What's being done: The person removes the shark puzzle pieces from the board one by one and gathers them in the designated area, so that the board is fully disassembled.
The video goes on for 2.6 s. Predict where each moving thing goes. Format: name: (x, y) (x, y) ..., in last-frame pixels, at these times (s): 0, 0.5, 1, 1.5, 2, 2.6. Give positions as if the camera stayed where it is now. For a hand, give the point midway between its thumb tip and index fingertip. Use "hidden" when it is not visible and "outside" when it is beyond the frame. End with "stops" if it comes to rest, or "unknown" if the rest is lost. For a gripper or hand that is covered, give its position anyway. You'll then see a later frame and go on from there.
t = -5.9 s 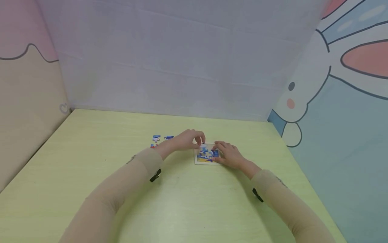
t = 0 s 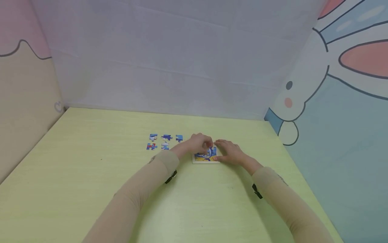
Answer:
blue puzzle piece with white patch: (212, 151) (212, 151) (212, 151) (210, 148) (201, 147) (187, 148)
left hand: (209, 150) (209, 151) (209, 150) (207, 147) (198, 148) (184, 149)

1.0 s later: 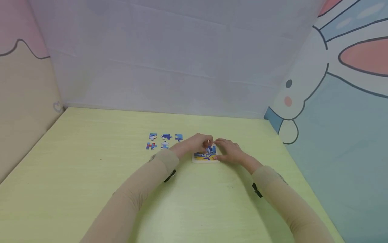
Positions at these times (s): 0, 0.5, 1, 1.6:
blue puzzle piece with white patch: (212, 150) (210, 147) (201, 147) (187, 148)
left hand: (208, 149) (206, 147) (197, 147) (183, 148)

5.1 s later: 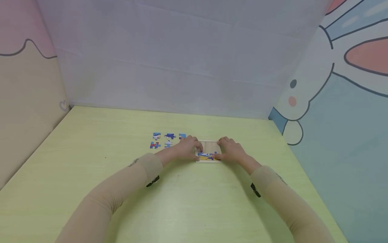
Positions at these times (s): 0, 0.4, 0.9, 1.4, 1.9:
blue and yellow corner puzzle piece: (202, 157) (202, 156) (202, 156) (199, 149) (186, 149)
left hand: (200, 156) (200, 155) (201, 152) (196, 148) (182, 147)

